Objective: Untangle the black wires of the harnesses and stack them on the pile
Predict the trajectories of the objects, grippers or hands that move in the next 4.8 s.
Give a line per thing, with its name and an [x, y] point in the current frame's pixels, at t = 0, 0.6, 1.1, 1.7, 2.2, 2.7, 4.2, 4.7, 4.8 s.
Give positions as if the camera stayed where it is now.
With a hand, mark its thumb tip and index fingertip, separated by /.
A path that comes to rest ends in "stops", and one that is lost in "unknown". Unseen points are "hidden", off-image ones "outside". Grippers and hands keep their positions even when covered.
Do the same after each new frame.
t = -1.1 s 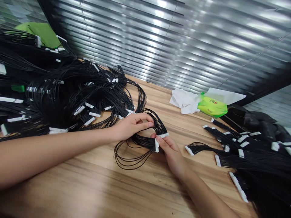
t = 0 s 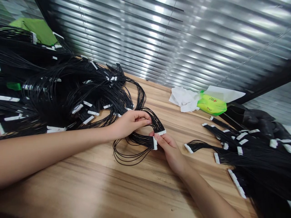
black wire harness with white connectors: [142, 137] [141, 137] [151, 124] [154, 121] [158, 117] [155, 118] [146, 131] [144, 137] [144, 137]
left hand: [152, 122]/[150, 125] [151, 123]/[152, 126] [148, 135]/[148, 130] [147, 137]/[148, 137] [152, 130]/[152, 130] [149, 136]/[135, 137] [150, 118]/[153, 119] [152, 124]/[152, 126] [152, 124]/[153, 126]
right hand: [155, 133]/[147, 136] [155, 133]/[148, 136] [161, 131]/[153, 131] [163, 131]/[155, 131] [166, 129]/[159, 129] [166, 128]/[158, 128] [160, 132]/[152, 134] [158, 134]/[150, 137] [158, 134]/[150, 138]

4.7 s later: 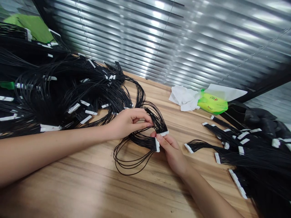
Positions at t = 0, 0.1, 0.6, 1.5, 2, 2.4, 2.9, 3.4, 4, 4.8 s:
black wire harness with white connectors: [143, 137] [143, 137] [143, 134] [154, 119] [157, 116] [156, 117] [157, 116] [155, 118] [149, 126] [149, 125]
left hand: [151, 124]/[152, 126] [152, 124]/[152, 126] [152, 122]/[153, 124] [151, 136]/[150, 133] [152, 129]/[150, 128] [151, 133]/[151, 131] [150, 126]/[149, 124] [149, 124]/[142, 128] [148, 116]/[151, 115] [148, 118]/[149, 113]
right hand: [158, 134]/[149, 137] [157, 134]/[149, 138] [158, 133]/[150, 136] [164, 129]/[157, 130] [164, 128]/[157, 128] [165, 126]/[159, 127] [164, 127]/[158, 128] [168, 125]/[162, 126] [162, 130]/[154, 132] [162, 129]/[155, 130]

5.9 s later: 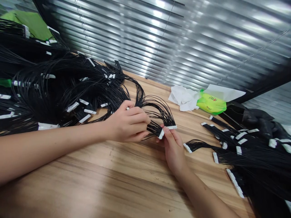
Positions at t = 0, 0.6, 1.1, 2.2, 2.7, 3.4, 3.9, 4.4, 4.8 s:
black wire harness with white connectors: [156, 116] [150, 123] [146, 129] [153, 119] [156, 116] [152, 118] [150, 121] [149, 127] [152, 125]
left hand: [149, 133]/[141, 131] [148, 115]/[148, 114] [149, 121]/[152, 121] [147, 149]/[145, 138] [150, 129]/[147, 128] [141, 111]/[137, 113] [140, 114]/[140, 112] [147, 121]/[146, 120] [141, 126]/[151, 129]
right hand: [165, 127]/[158, 127] [162, 130]/[155, 129] [161, 131]/[152, 132] [164, 128]/[157, 129] [165, 127]/[158, 128] [168, 129]/[161, 128] [165, 132]/[158, 131] [164, 133]/[156, 133] [164, 130]/[157, 130]

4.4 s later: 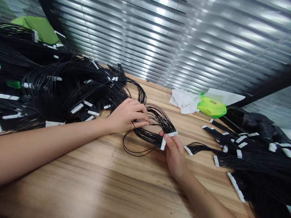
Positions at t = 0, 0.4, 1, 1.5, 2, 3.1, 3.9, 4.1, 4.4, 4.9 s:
black wire harness with white connectors: [151, 129] [154, 127] [158, 117] [155, 118] [148, 116] hidden hidden hidden hidden hidden
black wire harness with white connectors: hidden hidden hidden hidden hidden hidden hidden hidden outside [174, 124]
left hand: [149, 124]/[148, 122] [144, 128]/[154, 131] [150, 128]/[149, 125] [139, 129]/[153, 129] [132, 167]/[146, 157] unknown
right hand: [165, 135]/[157, 135] [166, 132]/[159, 132] [168, 130]/[162, 130] [161, 129]/[155, 133] [179, 116]/[171, 117] [128, 141]/[120, 123] [264, 171]/[245, 162] outside/[290, 167] outside [173, 128]/[169, 109]

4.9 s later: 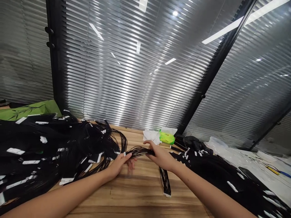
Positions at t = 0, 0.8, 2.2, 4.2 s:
black wire harness with white connectors: [148, 153] [136, 144] [140, 156] [129, 156]
left hand: [133, 152]/[136, 162] [125, 143]/[129, 148] [137, 160]/[135, 158] unknown
right hand: [148, 155]/[144, 145] [145, 155]/[141, 155] [138, 168]/[132, 172] [138, 172]/[133, 182]

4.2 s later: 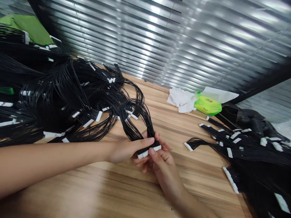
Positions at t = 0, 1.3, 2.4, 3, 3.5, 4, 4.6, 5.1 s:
black wire harness with white connectors: [137, 121] [163, 118] [154, 121] [153, 121] [168, 115] [160, 118] [159, 119] [159, 120]
right hand: [148, 148]/[139, 158] [170, 137]/[164, 143] [163, 149]/[156, 155] [161, 147]/[155, 154] [172, 139]/[166, 144] [166, 139]/[161, 146] stops

